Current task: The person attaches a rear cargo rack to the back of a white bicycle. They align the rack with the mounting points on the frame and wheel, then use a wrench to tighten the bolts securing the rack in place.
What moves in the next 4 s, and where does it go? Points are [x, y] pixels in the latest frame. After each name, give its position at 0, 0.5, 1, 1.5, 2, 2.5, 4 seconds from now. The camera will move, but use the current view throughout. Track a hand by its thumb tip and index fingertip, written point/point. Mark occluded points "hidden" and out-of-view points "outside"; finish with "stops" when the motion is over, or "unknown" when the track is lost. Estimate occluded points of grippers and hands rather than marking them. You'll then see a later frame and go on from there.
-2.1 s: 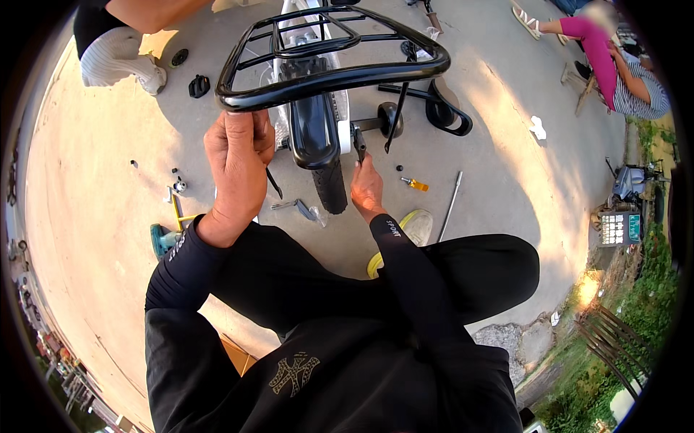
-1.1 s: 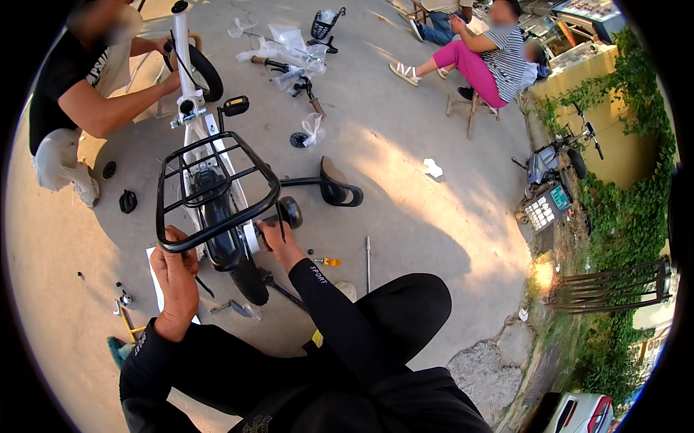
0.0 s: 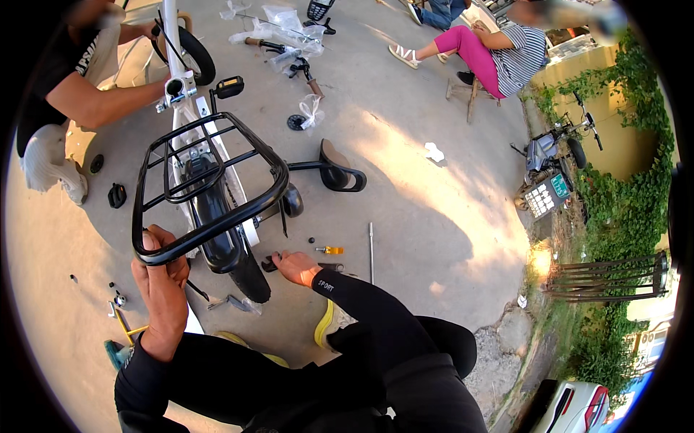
black metal cargo rack: [204, 179] [179, 189] [140, 192] [139, 202] stops
adjustable wrench: [301, 265] [310, 226] [316, 218] [311, 211] [304, 210] [296, 211] [306, 223]
left hand: [141, 232]/[168, 255] [116, 241]/[153, 262] [115, 251]/[149, 277] [115, 258]/[150, 284] stops
right hand: [284, 269]/[279, 258] [290, 219]/[295, 227] [272, 223]/[282, 230] [271, 222]/[283, 227] [272, 227]/[280, 227] [273, 229]/[273, 219] [269, 223]/[276, 236]

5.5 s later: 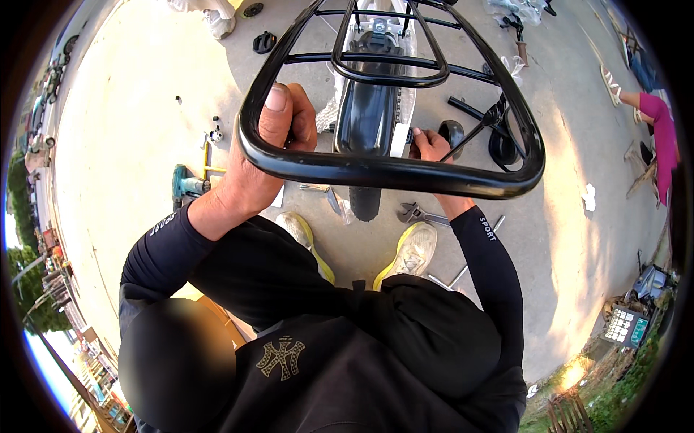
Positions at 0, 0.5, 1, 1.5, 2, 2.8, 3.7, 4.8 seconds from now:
black metal cargo rack: [390, 81] [387, 83] [370, 89] [347, 115] [326, 117] [290, 114] [289, 116] [308, 120]
left hand: [269, 80]/[297, 139] [267, 81]/[296, 136] [256, 91]/[291, 142] [291, 138]/[298, 157] [306, 152]/[300, 160] [271, 148]/[278, 136] [272, 149]/[274, 134] [298, 153]/[282, 162]
right hand: [417, 128]/[410, 142] [416, 125]/[408, 141] [420, 131]/[412, 139] [417, 132]/[410, 132] [408, 132]/[405, 135] [412, 133]/[408, 130] [406, 136]/[403, 131] [414, 133]/[408, 131]

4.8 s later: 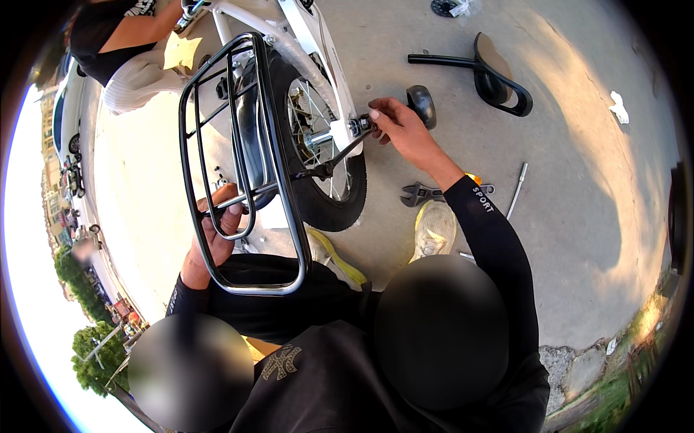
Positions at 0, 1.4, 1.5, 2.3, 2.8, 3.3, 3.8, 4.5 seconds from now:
right hand: [372, 116]/[369, 116] [373, 124]/[364, 120] [375, 123]/[366, 119] [370, 135]/[365, 115] [374, 130]/[365, 117] [373, 130]/[366, 110] [376, 133]/[365, 116] [388, 137]/[390, 125]

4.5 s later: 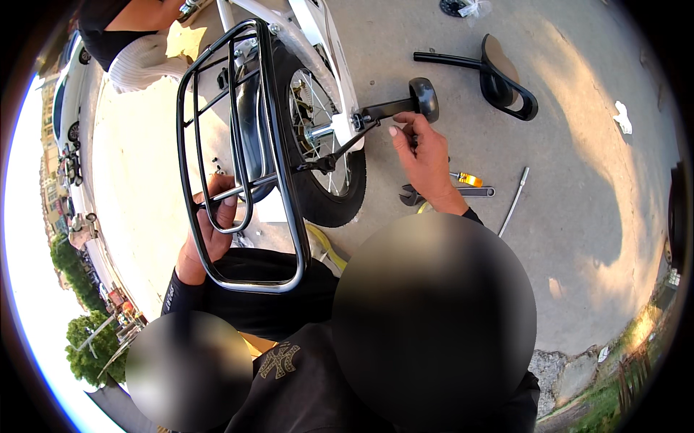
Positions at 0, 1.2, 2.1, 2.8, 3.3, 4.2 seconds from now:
black metal cargo rack: [240, 157] [256, 196] [211, 203] [212, 202] [207, 205] [220, 203]
small silver axle nut: hidden hidden [355, 177] [353, 180] [352, 182] [371, 116]
left hand: [233, 190]/[237, 188] [343, 125]/[346, 99] [353, 146]/[324, 145] [358, 146]/[326, 147] [344, 155]/[318, 152] [323, 150]/[310, 152]
right hand: [392, 133]/[395, 122] [364, 130]/[370, 123] [356, 132]/[328, 173] [356, 124]/[340, 155] [348, 131]/[329, 187] [371, 119]/[366, 107]

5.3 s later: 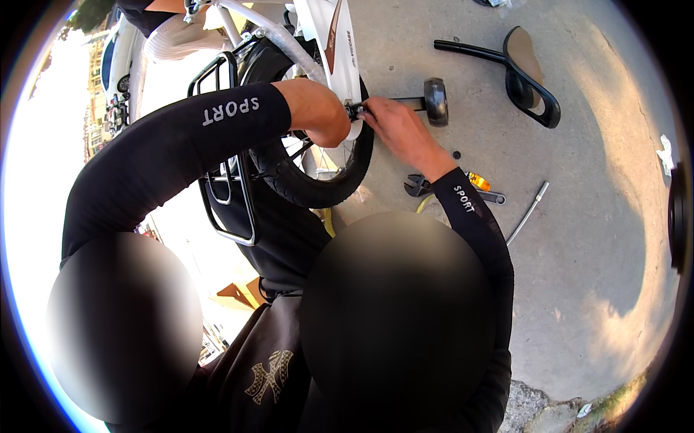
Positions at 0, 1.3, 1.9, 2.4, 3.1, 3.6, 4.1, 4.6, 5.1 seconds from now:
black metal cargo rack: [222, 168] [225, 166] [224, 169] [227, 169] [220, 166] [220, 169] [222, 173] [242, 136] [260, 129]
left hand: [317, 129]/[311, 130] [318, 130]/[309, 130] [323, 128]/[311, 127] [324, 127]/[315, 125] [318, 124]/[306, 124] [322, 125]/[307, 127] [358, 130]/[328, 118] [218, 120]/[200, 92] [234, 116]/[207, 81]
right hand: [364, 115]/[371, 111] [359, 103]/[370, 116] [357, 102]/[373, 114] [358, 99]/[372, 116] [355, 96]/[365, 113] [354, 99]/[369, 117] [352, 107]/[362, 110] [370, 100]/[381, 106] [380, 100]/[388, 112]

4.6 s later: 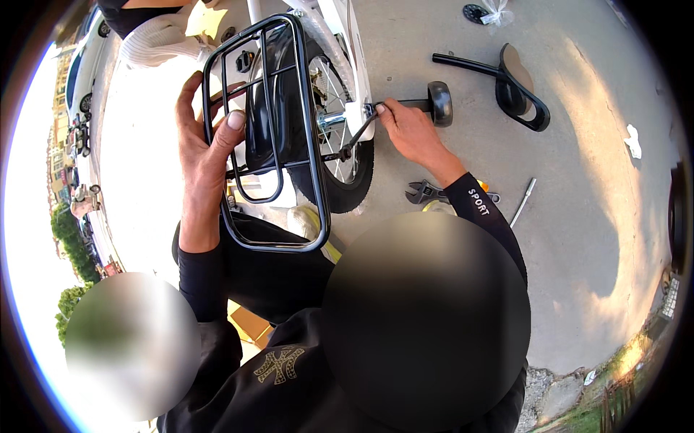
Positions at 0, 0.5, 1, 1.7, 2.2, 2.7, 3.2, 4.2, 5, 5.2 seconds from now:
black metal cargo rack: [266, 132] [288, 126] [276, 133] [264, 144] [266, 142] [271, 139] [278, 138] stops
adjustable wrench: [442, 194] [442, 194] [442, 194] [442, 194] [450, 197] [448, 195] [449, 194] [409, 166] [415, 173] [455, 149]
left hand: [241, 109]/[206, 81] [257, 109]/[222, 67] [245, 119]/[214, 76] [239, 129]/[207, 86] [238, 123]/[208, 86] [243, 124]/[209, 83] [248, 128]/[211, 80] stops
right hand: [381, 108]/[387, 115] [389, 108]/[392, 121] [384, 111]/[390, 117] [384, 122]/[385, 150] [428, 198]/[431, 190] [425, 189]/[425, 184] [429, 188]/[433, 173] [395, 150]/[404, 133] [395, 149]/[403, 144] [398, 123]/[411, 133]

